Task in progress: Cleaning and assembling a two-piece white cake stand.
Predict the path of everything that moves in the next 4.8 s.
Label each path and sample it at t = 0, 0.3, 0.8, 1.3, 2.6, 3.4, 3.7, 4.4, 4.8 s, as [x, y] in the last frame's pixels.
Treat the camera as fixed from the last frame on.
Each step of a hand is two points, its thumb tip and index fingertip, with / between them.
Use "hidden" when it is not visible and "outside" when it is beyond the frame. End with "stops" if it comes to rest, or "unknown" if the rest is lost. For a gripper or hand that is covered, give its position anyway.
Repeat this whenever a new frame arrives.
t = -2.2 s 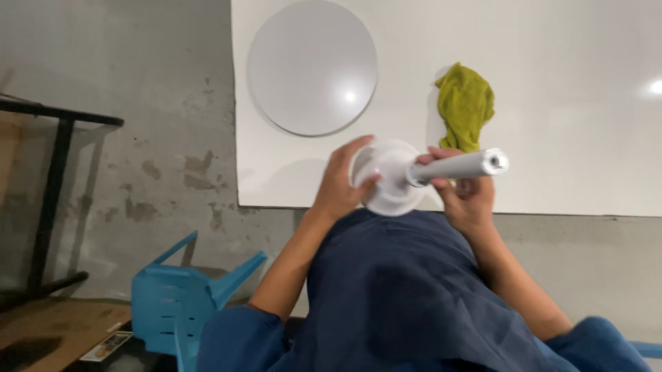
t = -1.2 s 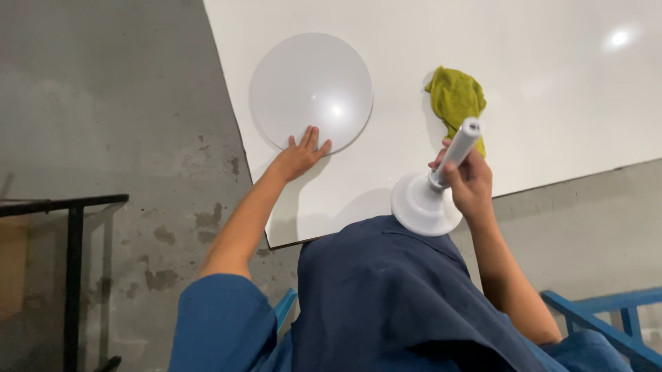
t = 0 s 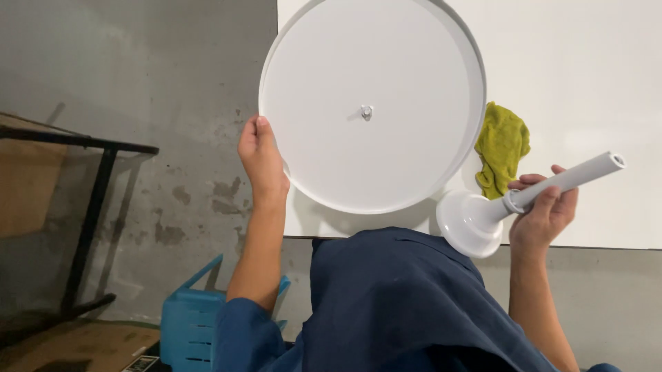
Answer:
white cake stand pedestal: [511, 203] [507, 217] [424, 190] [396, 174] [415, 193] [416, 226] [416, 227] [420, 224] [422, 223]
round white cake stand plate: [371, 103] [342, 103] [333, 107] [335, 102] [540, 86] [481, 113] [476, 122] [468, 127] [473, 129]
left hand: [260, 120]/[271, 113] [244, 144]/[242, 126] [260, 143]/[258, 124] [257, 135]/[254, 115] [432, 164]/[431, 163] [430, 180]/[444, 141] [427, 182]/[440, 144] [447, 132]/[471, 136] [456, 140]/[466, 146]
right hand: [556, 184]/[552, 171] [499, 196]/[503, 180] [404, 163]/[405, 146] [397, 175]/[397, 161] [623, 150]/[604, 147] [571, 152]/[565, 150] [559, 158]/[554, 154] [557, 153]/[554, 157] [560, 143]/[560, 151]

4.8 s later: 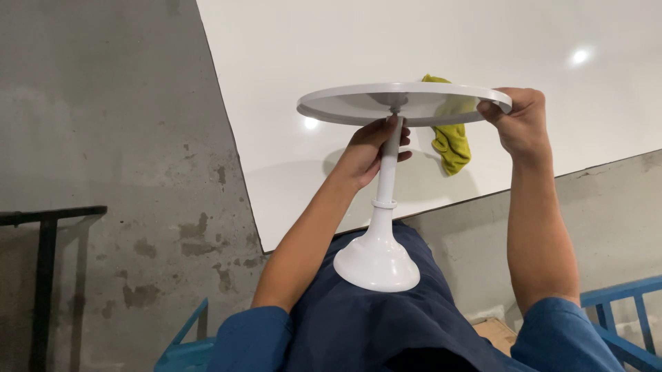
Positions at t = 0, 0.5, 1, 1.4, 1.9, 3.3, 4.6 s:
white cake stand pedestal: [384, 207] [385, 204] [386, 199] [389, 199] [395, 195] [391, 204] [404, 193]
round white cake stand plate: [402, 104] [401, 100] [403, 98] [407, 97] [412, 95] [421, 91] [433, 90]
left hand: [392, 121]/[403, 125] [401, 145]/[399, 139] [402, 148]/[399, 141] [388, 152]/[396, 149] [399, 147]/[411, 142] [466, 154]/[463, 76] [326, 120]/[321, 106]
right hand: [480, 103]/[483, 110] [477, 96]/[478, 100] [476, 97]/[476, 97] [481, 98]/[480, 96] [483, 97]/[483, 94] [410, 139]/[403, 123] [428, 125]/[402, 139]

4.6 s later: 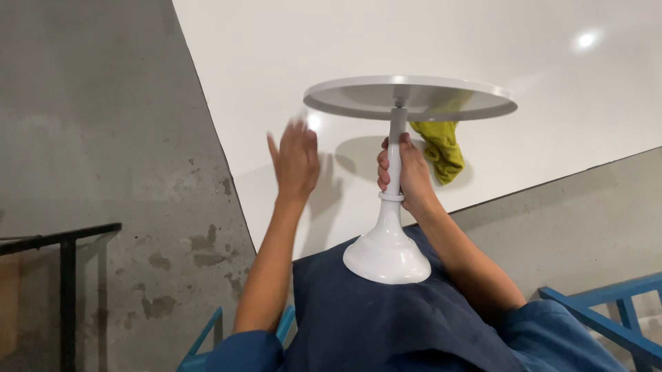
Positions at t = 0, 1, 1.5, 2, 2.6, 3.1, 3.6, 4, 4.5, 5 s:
white cake stand pedestal: [391, 200] [386, 200] [386, 198] [385, 199] [384, 198] [382, 201] [383, 201] [384, 200] [383, 198] [364, 213]
round white cake stand plate: [410, 98] [399, 98] [399, 98] [393, 98] [394, 98] [390, 101] [387, 102] [387, 101] [375, 101] [325, 133]
left hand: [310, 134]/[305, 120] [324, 140]/[294, 105] [391, 112]/[365, 58] [384, 107]/[389, 59] [318, 158]/[281, 102] [347, 107]/[346, 94] [328, 101]/[334, 96] [325, 101]/[333, 97] [326, 106]/[335, 98] [281, 165]/[278, 157]
right hand: [408, 133]/[385, 147] [399, 129]/[377, 145] [399, 129]/[378, 148] [396, 131]/[375, 145] [395, 128]/[373, 145] [389, 131]/[372, 146] [373, 140]/[372, 152] [374, 139]/[373, 150] [370, 142]/[365, 147] [324, 174]/[328, 173]

